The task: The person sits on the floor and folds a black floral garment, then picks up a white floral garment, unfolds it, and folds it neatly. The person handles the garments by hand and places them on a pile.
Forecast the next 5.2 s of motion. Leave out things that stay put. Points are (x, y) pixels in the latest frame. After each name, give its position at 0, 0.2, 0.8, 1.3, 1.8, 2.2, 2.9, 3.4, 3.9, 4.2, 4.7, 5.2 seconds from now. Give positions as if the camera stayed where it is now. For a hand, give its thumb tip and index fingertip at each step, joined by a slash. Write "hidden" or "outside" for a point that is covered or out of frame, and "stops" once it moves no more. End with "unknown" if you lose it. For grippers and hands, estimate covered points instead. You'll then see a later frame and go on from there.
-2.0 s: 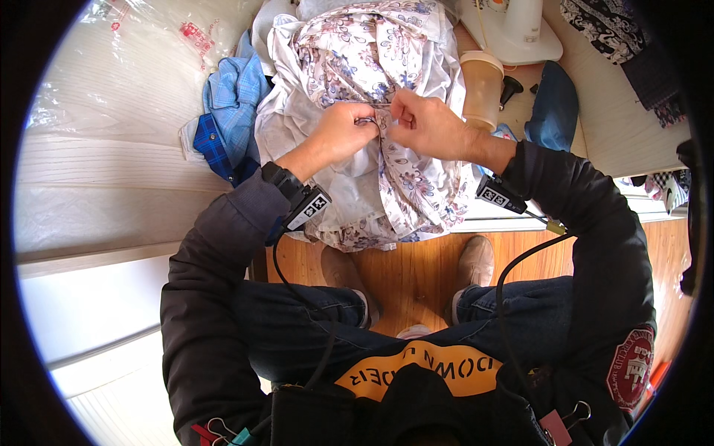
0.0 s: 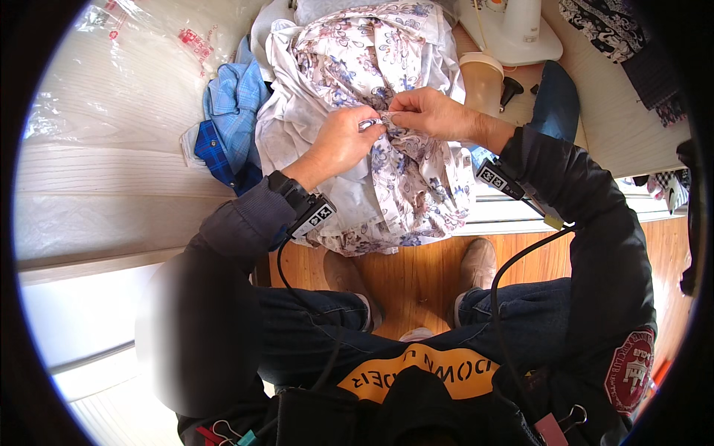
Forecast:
left hand: (381, 130)/(378, 124) (383, 131)/(380, 124) (387, 135)/(381, 124) (386, 138)/(382, 129) (389, 140)/(382, 134) (386, 131)/(380, 125) (368, 158)/(385, 144) (367, 157)/(381, 153) (382, 162)/(400, 161) (381, 156)/(393, 152) (372, 144)/(377, 139) (384, 152)/(384, 146)
right hand: (393, 122)/(392, 124) (393, 122)/(393, 125) (388, 128)/(389, 130) (388, 127)/(389, 129) (388, 122)/(392, 124) (391, 109)/(385, 115) (404, 152)/(390, 149) (408, 170)/(393, 168) (406, 150)/(400, 141) (401, 147)/(395, 138) (392, 137)/(395, 139) (392, 138)/(398, 142)

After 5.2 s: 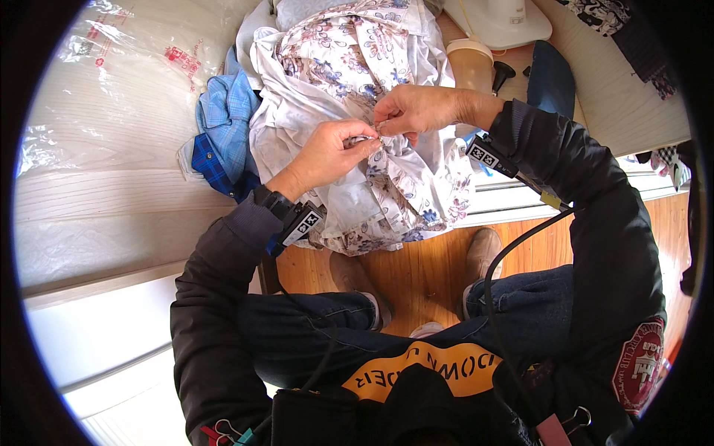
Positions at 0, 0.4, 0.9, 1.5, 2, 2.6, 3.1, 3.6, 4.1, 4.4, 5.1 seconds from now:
left hand: (377, 149)/(376, 144) (378, 145)/(375, 140) (375, 148)/(372, 142) (375, 140)/(371, 127) (371, 137)/(367, 131) (361, 123)/(359, 120) (361, 114)/(358, 111) (378, 162)/(376, 161) (394, 219)/(394, 217) (392, 226)/(402, 228) (296, 90)/(300, 86)
right hand: (383, 134)/(390, 138) (383, 133)/(390, 138) (380, 132)/(389, 137) (385, 133)/(384, 128) (380, 133)/(377, 121) (377, 126)/(374, 115) (376, 117)/(379, 111) (395, 150)/(399, 146) (413, 54)/(407, 53) (410, 61)/(394, 57) (389, 59)/(385, 54)

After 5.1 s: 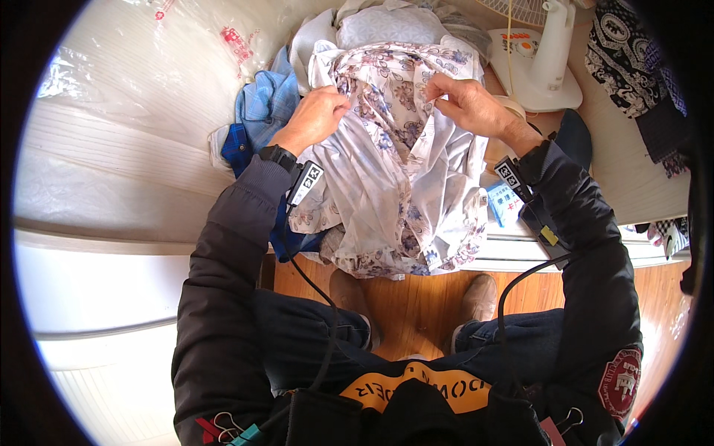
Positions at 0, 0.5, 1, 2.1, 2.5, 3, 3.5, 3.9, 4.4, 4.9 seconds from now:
left hand: (342, 107)/(347, 105) (351, 108)/(345, 104) (338, 128)/(344, 120) (363, 109)/(382, 104) (367, 97)/(379, 92) (379, 104)/(381, 94) (384, 118)/(391, 106) (386, 134)/(391, 118) (387, 131)/(399, 121) (392, 120)/(393, 112)
right hand: (438, 102)/(436, 97) (437, 110)/(432, 106) (438, 114)/(436, 108) (435, 117)/(433, 117) (439, 105)/(432, 106) (430, 92)/(427, 93) (419, 124)/(417, 118) (421, 133)/(417, 129) (419, 141)/(417, 139) (425, 139)/(420, 136)

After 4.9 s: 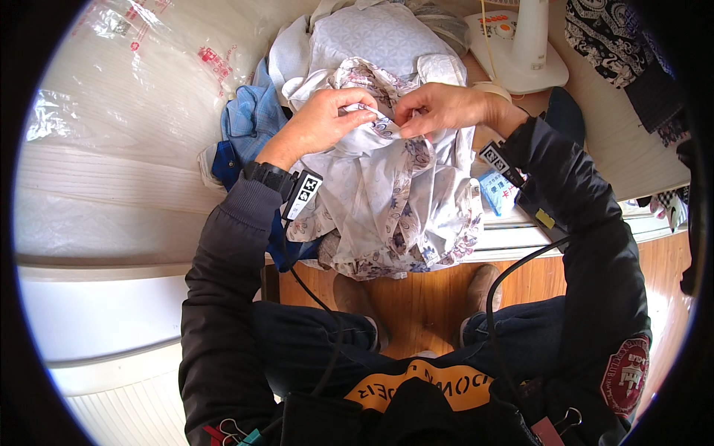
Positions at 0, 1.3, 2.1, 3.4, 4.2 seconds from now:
left hand: (372, 120)/(373, 111) (408, 144)/(413, 137) (403, 135)/(404, 126) (398, 143)/(403, 134) (398, 147)/(405, 139)
right hand: (407, 135)/(403, 132) (410, 109)/(415, 108) (413, 121)/(413, 127) (419, 129)/(414, 137) (413, 137)/(409, 141)

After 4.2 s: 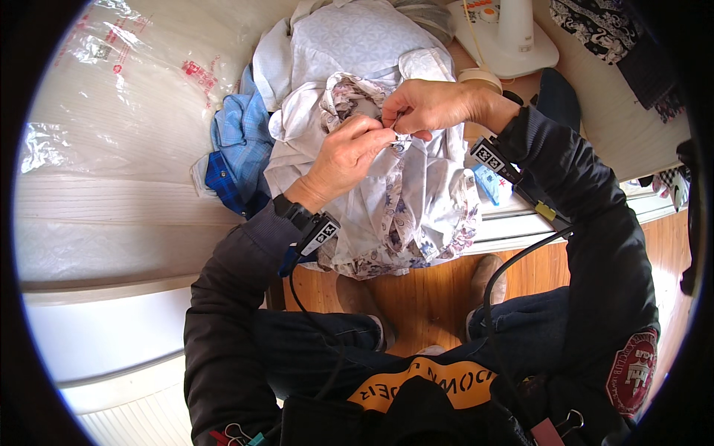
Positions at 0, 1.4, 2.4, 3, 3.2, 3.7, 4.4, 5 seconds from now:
white floral shirt: (382, 178) (381, 176) (381, 176) (380, 175) (380, 174) (380, 174) (398, 161) (370, 164)
left hand: (385, 144)/(392, 135) (374, 129)/(375, 123) (375, 126)/(374, 119) (375, 121)/(376, 123) (371, 123)/(371, 121) (372, 120)/(374, 106) (338, 112)/(332, 98) (313, 106)/(307, 61)
right hand: (400, 132)/(397, 136) (386, 132)/(385, 123) (388, 124)/(385, 113) (387, 119)/(388, 108) (382, 113)/(382, 103) (370, 105)/(379, 109) (381, 105)/(390, 100) (301, 108)/(280, 120)

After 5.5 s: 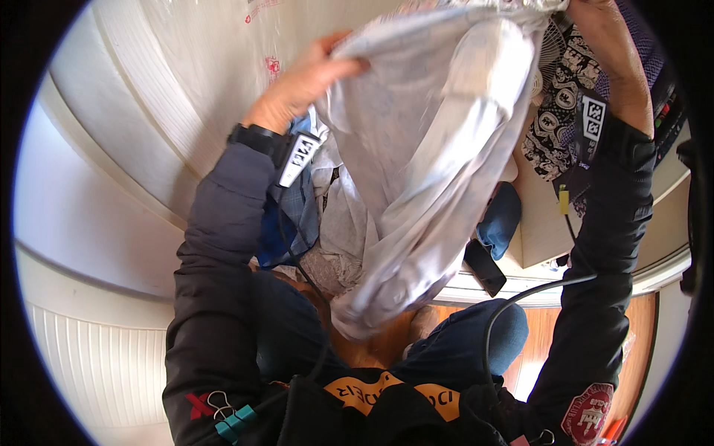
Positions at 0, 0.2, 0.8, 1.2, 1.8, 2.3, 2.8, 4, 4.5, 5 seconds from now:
white floral shirt: (430, 145) (432, 115) (437, 97) (401, 115) (356, 186) (356, 186) (348, 189) (382, 195) (371, 211) (375, 208)
left hand: (366, 69)/(370, 47) outside outside outside (275, 76)/(270, 61) (265, 193)/(256, 178) (276, 195)/(279, 184) (314, 244)/(303, 222) (287, 217)/(290, 210) (302, 259)/(291, 252)

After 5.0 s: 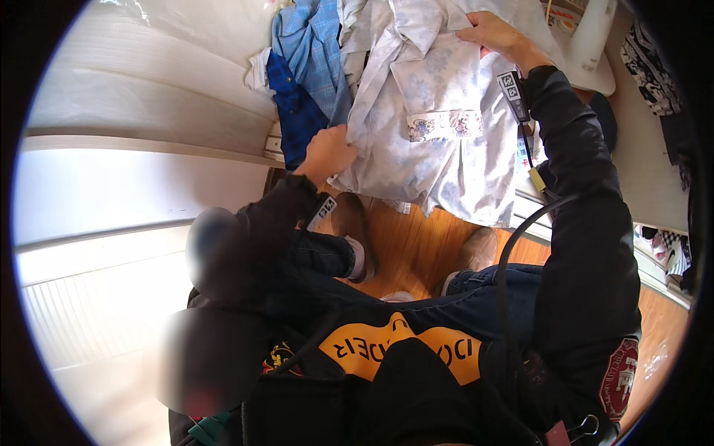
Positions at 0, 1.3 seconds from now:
white floral shirt: (441, 89) (449, 74)
left hand: (356, 146)/(345, 140) (400, 5)/(394, 15)
right hand: (455, 35)/(454, 32) (391, 108)/(396, 100)

